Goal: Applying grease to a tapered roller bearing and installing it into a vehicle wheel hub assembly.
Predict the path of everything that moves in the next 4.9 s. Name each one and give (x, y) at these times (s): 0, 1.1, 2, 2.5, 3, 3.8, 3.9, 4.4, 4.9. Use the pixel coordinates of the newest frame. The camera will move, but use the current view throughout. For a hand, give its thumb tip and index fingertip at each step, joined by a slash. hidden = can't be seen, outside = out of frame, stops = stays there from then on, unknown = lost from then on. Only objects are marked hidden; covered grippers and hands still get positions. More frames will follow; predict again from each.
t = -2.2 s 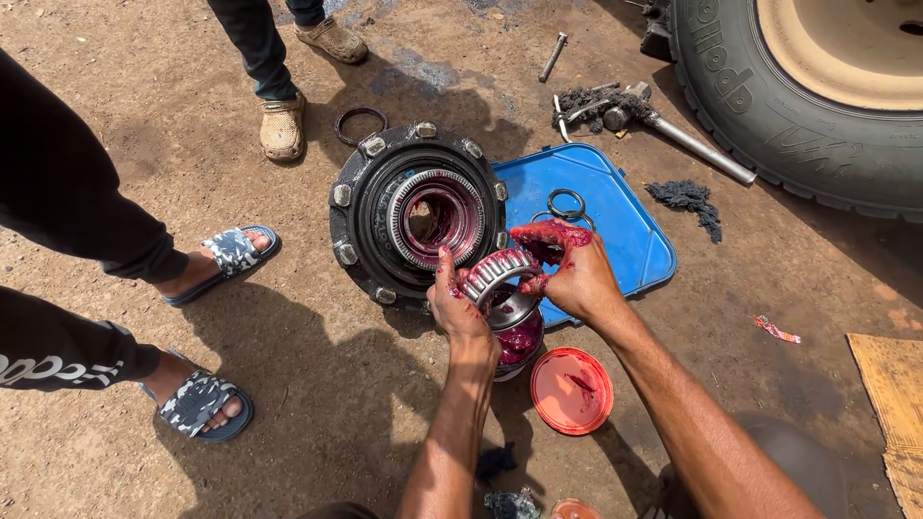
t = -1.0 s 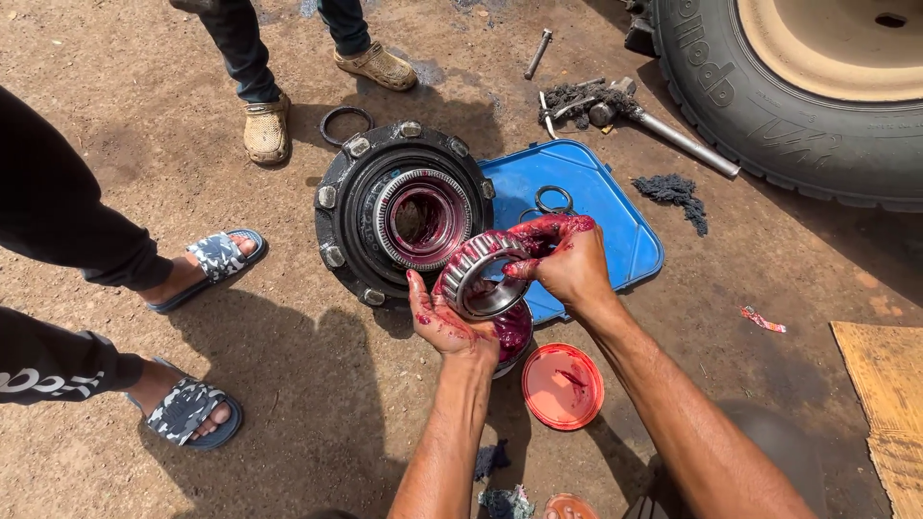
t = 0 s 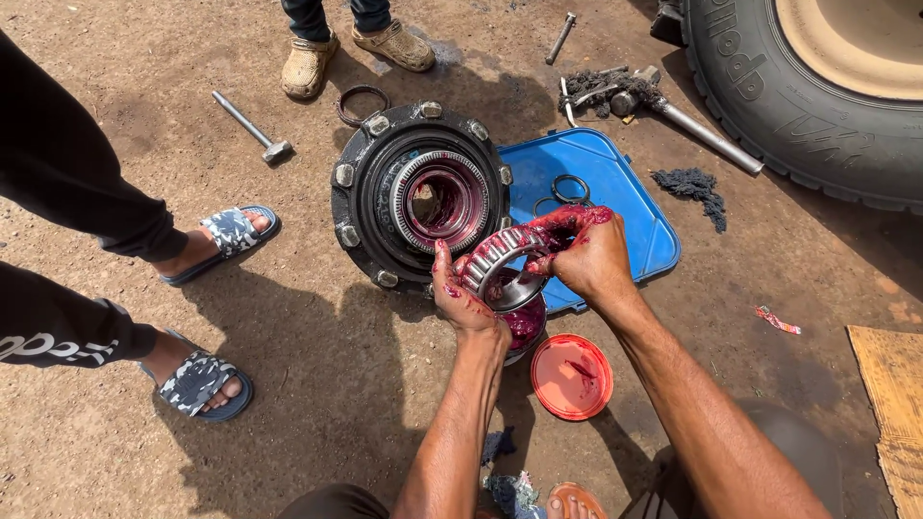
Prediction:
greased steel tapered roller bearing: (508, 268) (521, 287) (508, 269) (506, 268) (504, 266) (506, 267) (506, 268) (505, 269) (487, 267)
left hand: (433, 247)/(466, 251) (450, 224)/(508, 250) (429, 252)/(489, 240) (431, 247)/(473, 245) (427, 243)/(475, 243) (431, 243)/(465, 246) (436, 243)/(477, 245) (431, 250)/(460, 240) (418, 245)/(446, 271)
right hand: (529, 267)/(528, 227) (530, 245)/(529, 242) (524, 267)/(525, 229) (527, 269)/(523, 230) (521, 267)/(518, 228) (526, 269)/(530, 228) (526, 270)/(526, 215) (540, 246)/(528, 192) (533, 285)/(516, 248)

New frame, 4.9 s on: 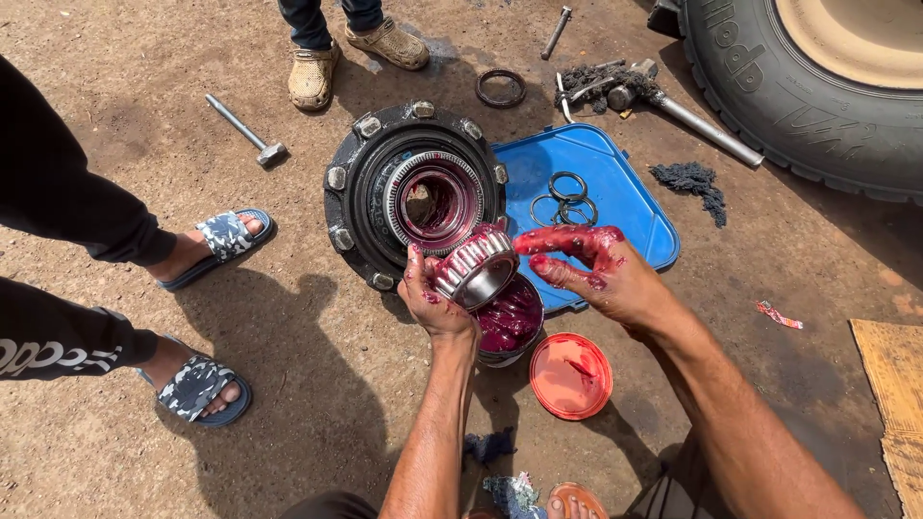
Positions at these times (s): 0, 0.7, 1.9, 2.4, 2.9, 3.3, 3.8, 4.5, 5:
greased steel tapered roller bearing: (477, 268) (500, 278) (490, 270) (488, 272) (490, 273) (505, 280) (492, 262) (495, 274) (469, 263)
left hand: (406, 248)/(435, 273) (432, 241)/(462, 263) (407, 251)/(454, 265) (409, 252)/(463, 254) (407, 245)/(457, 254) (433, 228)/(483, 265) (405, 262)/(460, 236) (415, 249)/(474, 251) (390, 254)/(441, 237)
right hand: (523, 286)/(506, 249) (525, 304)/(497, 237) (518, 272)/(519, 236) (515, 272)/(518, 236) (526, 275)/(524, 239) (515, 238)/(517, 241) (514, 256)/(517, 223) (518, 275)/(520, 241) (528, 342)/(495, 290)

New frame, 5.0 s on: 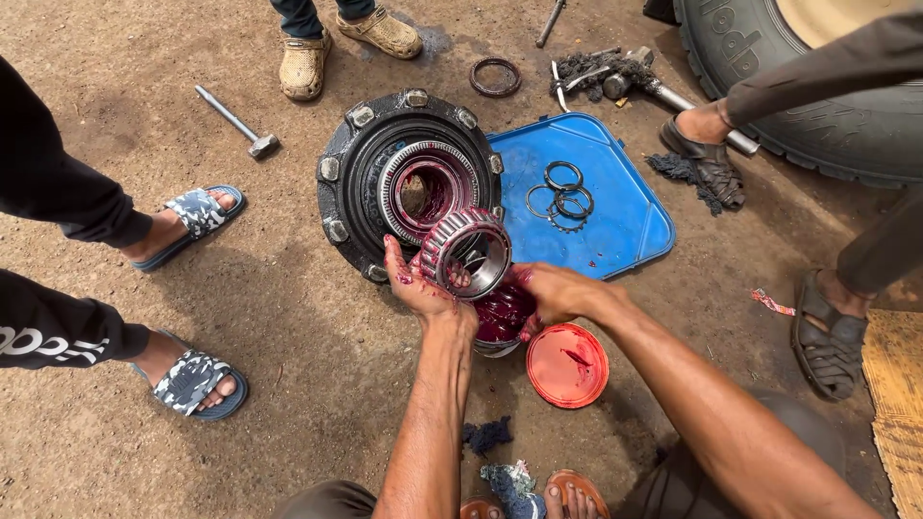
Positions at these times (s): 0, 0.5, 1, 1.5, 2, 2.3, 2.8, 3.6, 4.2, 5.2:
greased steel tapered roller bearing: (466, 254) (480, 258) (483, 254) (492, 261) (496, 260) (494, 261) (508, 270) (490, 257) (493, 259) (478, 258)
left hand: (385, 245)/(438, 227) (401, 238)/(455, 226) (406, 237)/(449, 233) (419, 240)/(467, 236) (423, 234)/(473, 226) (420, 233)/(468, 233) (436, 218)/(482, 255) (417, 242)/(469, 228) (420, 233)/(466, 232) (403, 262)/(442, 232)
right hand: (526, 332)/(492, 280) (519, 346)/(493, 330) (531, 247)/(526, 198) (513, 265)/(510, 221) (517, 263)/(518, 219) (515, 261)/(516, 222) (521, 223)/(520, 225) (515, 260)/(512, 213) (517, 259)/(516, 222) (500, 255)/(501, 221)

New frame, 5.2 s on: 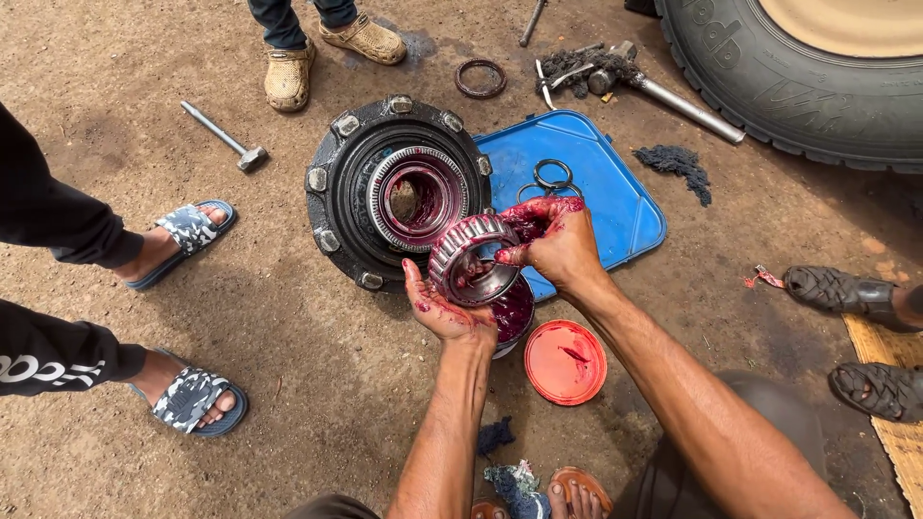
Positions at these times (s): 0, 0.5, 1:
left hand: (400, 268)/(438, 236) (410, 256)/(468, 237) (412, 253)/(466, 246)

